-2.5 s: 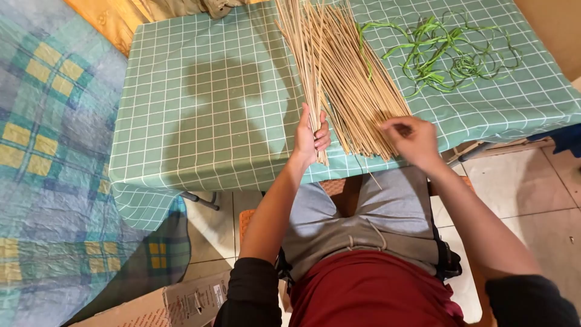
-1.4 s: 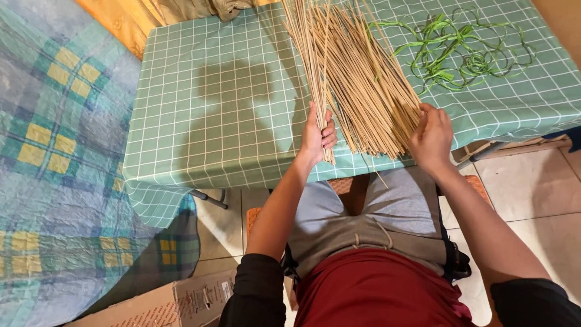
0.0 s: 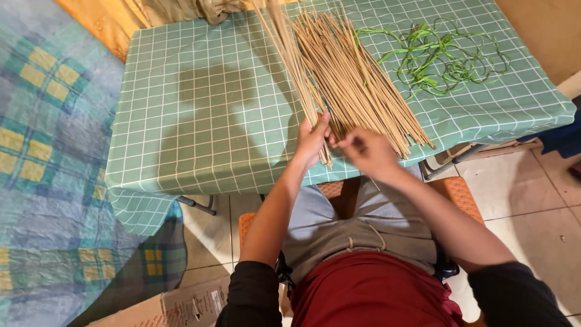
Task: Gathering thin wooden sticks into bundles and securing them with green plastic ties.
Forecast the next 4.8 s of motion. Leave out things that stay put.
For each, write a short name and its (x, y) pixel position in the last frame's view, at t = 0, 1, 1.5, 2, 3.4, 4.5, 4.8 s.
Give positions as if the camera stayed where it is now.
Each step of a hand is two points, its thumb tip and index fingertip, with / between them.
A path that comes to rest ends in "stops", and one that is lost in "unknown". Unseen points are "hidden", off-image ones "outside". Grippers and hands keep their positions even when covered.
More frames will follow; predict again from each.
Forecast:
left hand: (326, 111)/(326, 120) (317, 105)/(321, 123) (306, 106)/(320, 118) (304, 107)/(321, 119) (327, 111)/(325, 118) (294, 108)/(315, 120) (292, 106)/(313, 117)
right hand: (343, 146)/(345, 146) (407, 122)/(409, 117) (402, 124)/(399, 119) (414, 115)/(415, 101) (320, 158)/(322, 144) (319, 168)/(330, 153) (320, 170)/(324, 155)

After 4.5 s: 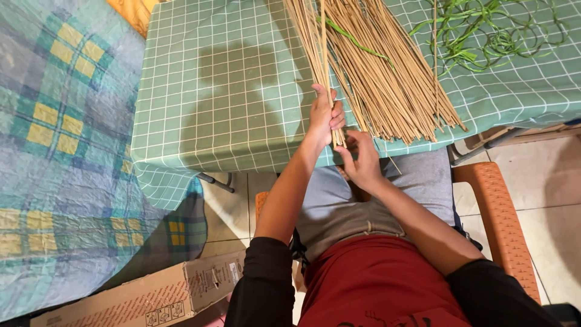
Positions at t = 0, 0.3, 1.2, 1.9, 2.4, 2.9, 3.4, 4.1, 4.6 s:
bundle of thin wooden sticks: (320, 64) (314, 60) (316, 54) (318, 57) (322, 58) (320, 40) (321, 51) (317, 58) (317, 61)
left hand: (313, 83)/(334, 97) (311, 82)/(332, 93) (336, 82)/(333, 105) (337, 83)/(336, 103) (341, 84)/(336, 104) (343, 87)/(338, 105) (343, 87)/(338, 105) (334, 80)/(341, 102) (331, 82)/(339, 108)
right hand: (337, 147)/(349, 132) (338, 150)/(343, 135) (336, 148)/(342, 140) (335, 144)/(338, 120) (422, 96)/(430, 94) (431, 99)/(433, 97) (438, 88)/(436, 83) (334, 133)/(333, 119) (401, 100)/(406, 91)

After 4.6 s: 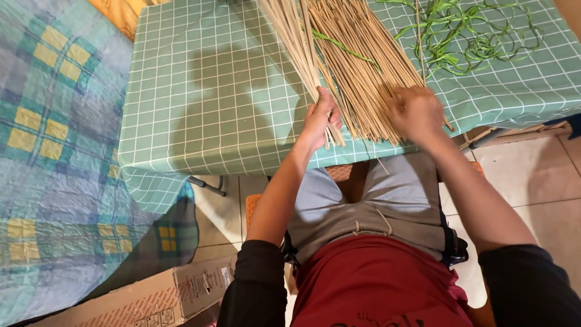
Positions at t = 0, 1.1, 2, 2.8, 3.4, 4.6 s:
bundle of thin wooden sticks: (305, 65) (319, 65) (318, 67) (316, 57) (316, 60) (303, 61)
right hand: (388, 103)/(392, 95) (370, 114)/(369, 107) (396, 103)/(405, 104) (421, 97)/(424, 90) (410, 95)/(407, 84) (328, 139)/(327, 133)

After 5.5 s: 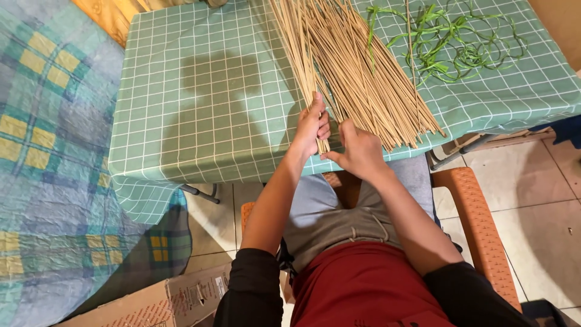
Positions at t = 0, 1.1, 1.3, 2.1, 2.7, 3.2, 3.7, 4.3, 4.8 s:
bundle of thin wooden sticks: (304, 69) (312, 72) (314, 71) (314, 60) (310, 66) (305, 70) (320, 67) stops
left hand: (316, 92)/(323, 111) (297, 94)/(327, 108) (299, 94)/(328, 109) (334, 97)/(330, 114) (329, 93)/(331, 116) (325, 94)/(324, 120) (333, 99)/(328, 116) (329, 94)/(331, 110) (333, 98)/(330, 111)
right hand: (325, 160)/(344, 138) (365, 118)/(381, 126) (371, 121)/(377, 125) (332, 138)/(336, 142) (320, 156)/(329, 152) (325, 158)/(335, 150) (321, 159)/(334, 154) (355, 118)/(362, 114) (390, 105)/(395, 111)

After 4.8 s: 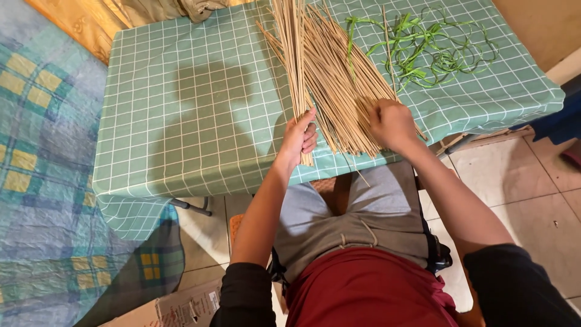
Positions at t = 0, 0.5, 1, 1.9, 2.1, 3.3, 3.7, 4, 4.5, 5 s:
bundle of thin wooden sticks: (296, 77) (295, 78) (295, 75) (290, 71) (282, 71) (290, 72) (287, 70) (285, 73) (288, 83) (292, 88)
left hand: (313, 108)/(312, 121) (307, 106)/(313, 119) (311, 109)/(313, 123) (310, 104)/(311, 127) (305, 102)/(308, 129) (308, 103)/(310, 132) (303, 104)/(311, 124) (294, 105)/(312, 123) (314, 109)/(312, 133) (309, 108)/(311, 135)
right hand: (370, 113)/(376, 117) (352, 128)/(351, 127) (310, 152)/(316, 146) (313, 171)/(327, 143) (315, 173)/(325, 143) (386, 106)/(387, 107) (372, 103)/(372, 102) (326, 129)/(324, 124) (311, 155)/(313, 146) (326, 190)/(331, 164)

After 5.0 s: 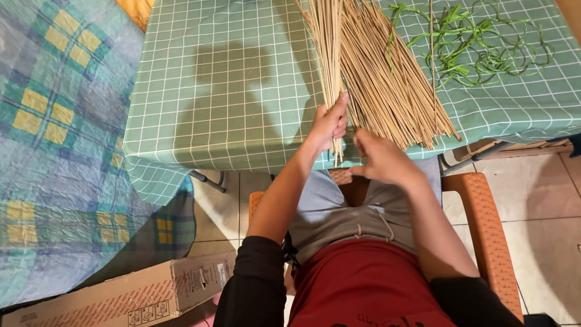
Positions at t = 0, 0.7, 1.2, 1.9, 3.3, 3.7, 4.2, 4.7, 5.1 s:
bundle of thin wooden sticks: (330, 69) (330, 69) (331, 71) (334, 69) (343, 49) (343, 57) (335, 63) (331, 57) (327, 57)
single thin wooden stick: hidden hidden hidden hidden (453, 55) (354, 62) (339, 82) hidden hidden
left hand: (345, 92)/(342, 120) (345, 91)/(341, 116) (345, 90)/(340, 113) (350, 94)/(343, 122) (326, 87)/(350, 107) (351, 96)/(350, 112) (351, 94)/(344, 114) (349, 92)/(342, 110) (338, 90)/(339, 107)
right hand: (349, 177)/(358, 152) (339, 170)/(354, 140) (339, 159)/(352, 137) (334, 157)/(352, 137) (438, 100)/(432, 101) (351, 127)/(353, 128) (340, 174)/(344, 142) (333, 153)/(351, 141) (382, 117)/(391, 111)

